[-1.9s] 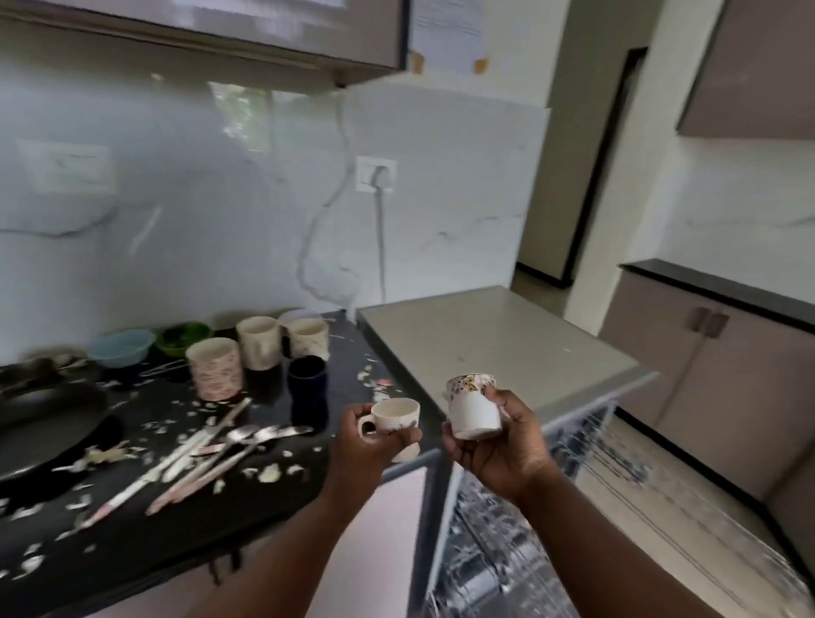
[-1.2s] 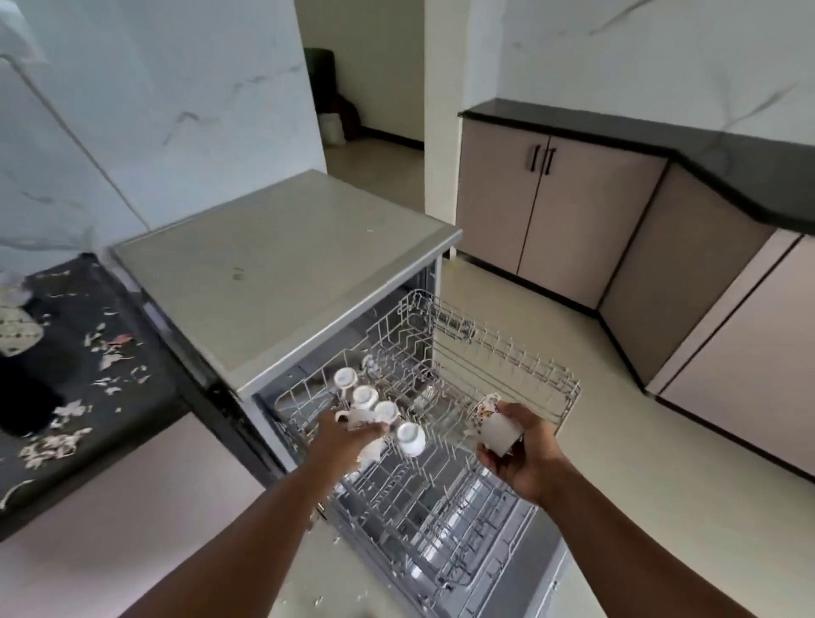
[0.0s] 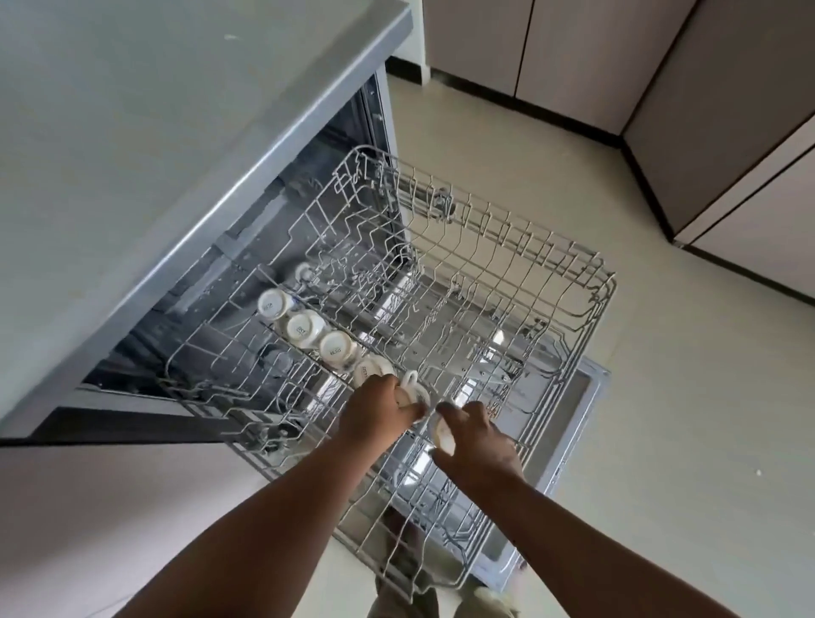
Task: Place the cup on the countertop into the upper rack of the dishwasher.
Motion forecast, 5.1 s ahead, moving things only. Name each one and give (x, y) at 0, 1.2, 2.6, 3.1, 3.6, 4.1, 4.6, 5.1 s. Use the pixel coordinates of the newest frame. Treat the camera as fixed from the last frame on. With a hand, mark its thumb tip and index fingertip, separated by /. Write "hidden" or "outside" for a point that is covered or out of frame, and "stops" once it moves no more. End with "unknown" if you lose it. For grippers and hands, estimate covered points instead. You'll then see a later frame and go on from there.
left hand: (433, 402)/(402, 394) (415, 405)/(393, 377) outside outside outside outside outside outside
right hand: (431, 447)/(439, 402) (437, 455)/(448, 383) outside outside outside outside outside unknown

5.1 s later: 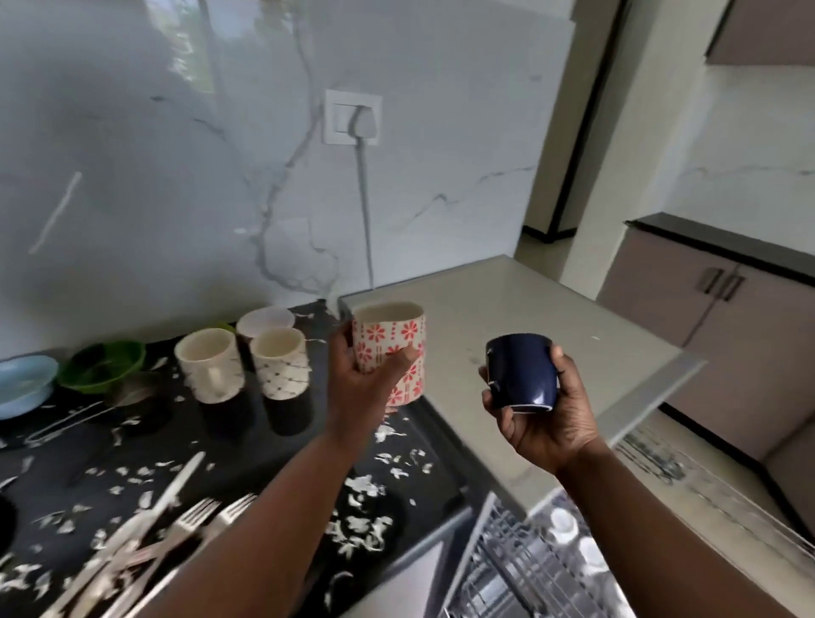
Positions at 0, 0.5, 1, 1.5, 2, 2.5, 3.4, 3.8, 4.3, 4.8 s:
mug with red flowers: (390, 350) (700, 511) (570, 535) (543, 543) (536, 536) (540, 535) (524, 535) stops
dark blue cup: (521, 372) (803, 542) (675, 606) (574, 583) (550, 592) (564, 596) stops
left hand: (409, 354)/(370, 325) (733, 503)/(717, 517) (612, 547)/(554, 517) (563, 551)/(532, 499) (550, 543)/(535, 504) (560, 550)/(538, 489) (601, 463)/(565, 405) (374, 377)/(318, 328) (232, 379)/(130, 367) (235, 385)/(165, 359)
right hand: (543, 356)/(483, 358) outside/(752, 519) (692, 597)/(681, 605) (585, 595)/(592, 564) (551, 594)/(547, 554) (574, 602)/(574, 550) (588, 499)/(593, 419) (392, 434)/(396, 353) (278, 416)/(293, 340) (257, 386)/(295, 333)

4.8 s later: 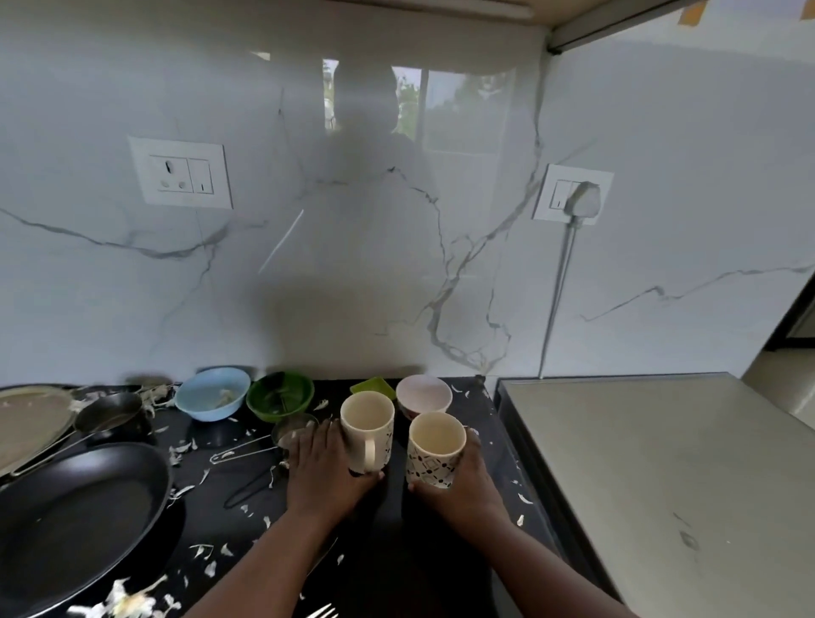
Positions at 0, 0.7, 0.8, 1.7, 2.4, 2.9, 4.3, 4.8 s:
cream lattice-patterned mug: (367, 431) (378, 426) (380, 430) (667, 567) outside outside outside outside
cream lattice-patterned mug: (434, 450) (440, 455) (446, 456) outside hidden hidden outside outside
left hand: (384, 466)/(329, 412) (391, 447)/(350, 410) (391, 438)/(355, 408) (691, 570)/(677, 564) unknown
right hand: (409, 485)/(457, 426) (416, 484)/(453, 441) (421, 487)/(456, 443) outside unknown

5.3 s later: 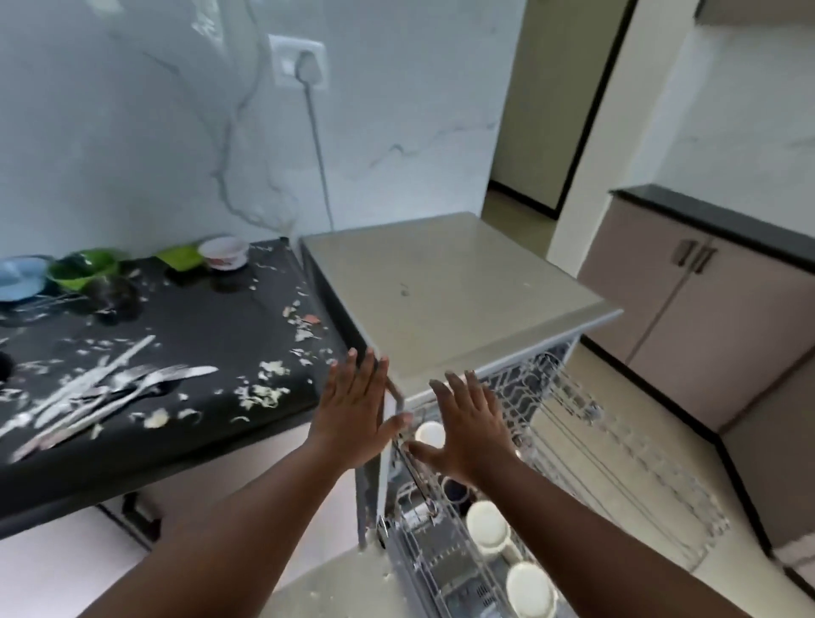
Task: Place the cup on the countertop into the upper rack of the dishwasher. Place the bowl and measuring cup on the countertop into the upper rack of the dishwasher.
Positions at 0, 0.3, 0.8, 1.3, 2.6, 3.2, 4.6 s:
small square lime-green bowl: (181, 256) (181, 256) (181, 256) (181, 256) (153, 240) (88, 277) (567, 368)
white bowl with flower print: (224, 252) (224, 252) (224, 252) (224, 252) (205, 227) (181, 232) (667, 456)
left hand: (411, 412)/(382, 353) (272, 357)/(244, 308) (104, 311)/(64, 264) (172, 263)/(123, 241) (184, 240)/(138, 238) (111, 280)/(69, 270) (586, 365)/(570, 370)
right hand: (407, 437)/(435, 371) (269, 378)/(307, 316) (138, 332)/(185, 270) (186, 269)/(221, 229) (196, 233)/(238, 217) (218, 204)/(193, 215) (702, 433)/(655, 448)

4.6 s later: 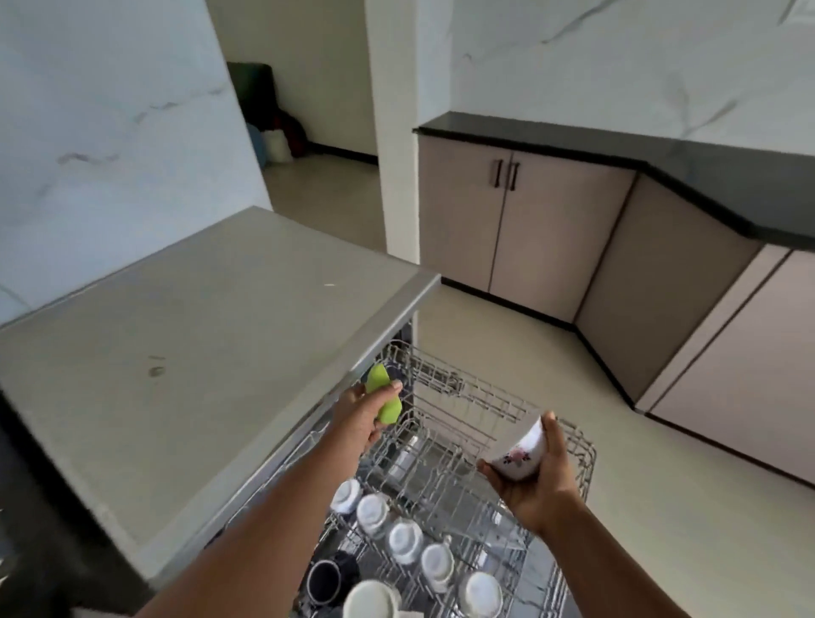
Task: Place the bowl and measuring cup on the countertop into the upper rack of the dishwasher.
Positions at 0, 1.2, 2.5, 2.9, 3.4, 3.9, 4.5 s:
small square lime-green bowl: (383, 394) (401, 411) (395, 419) (395, 419) (395, 419) hidden hidden
white bowl with flower print: (516, 449) (426, 421) hidden outside hidden hidden hidden
left hand: (400, 384)/(389, 392) (397, 418)/(390, 391) (381, 464)/(352, 406) outside unknown
right hand: (538, 411)/(504, 439) (409, 430)/(439, 408) (377, 481)/(413, 405) outside/(181, 547) unknown

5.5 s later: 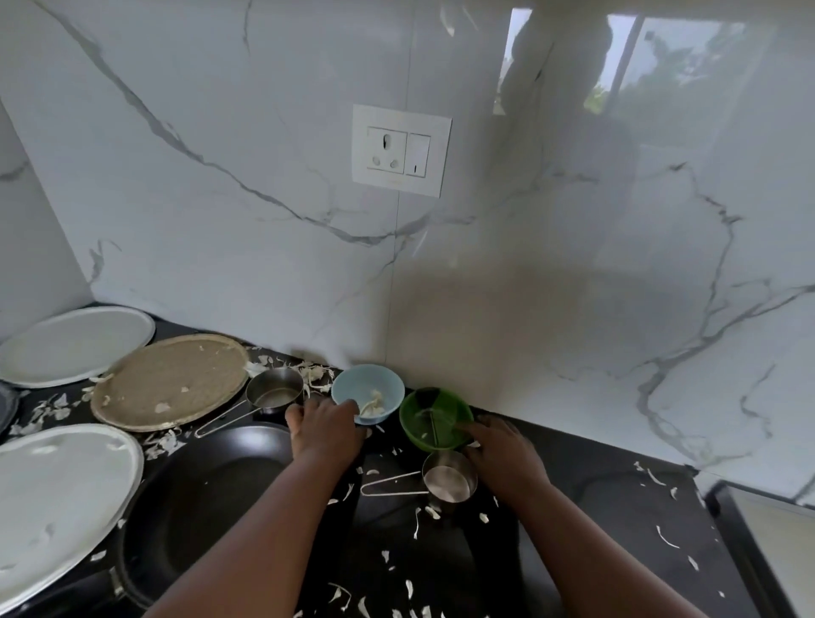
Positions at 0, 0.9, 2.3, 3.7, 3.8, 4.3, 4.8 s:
light blue bowl: (368, 392) (406, 354) (497, 537) hidden hidden hidden hidden
round green bowl: (436, 418) (602, 361) outside hidden hidden hidden hidden
left hand: (362, 419)/(356, 405) (426, 414)/(362, 349) (484, 494)/(506, 509) unknown
right hand: (465, 447)/(454, 423) (694, 382)/(590, 328) outside unknown

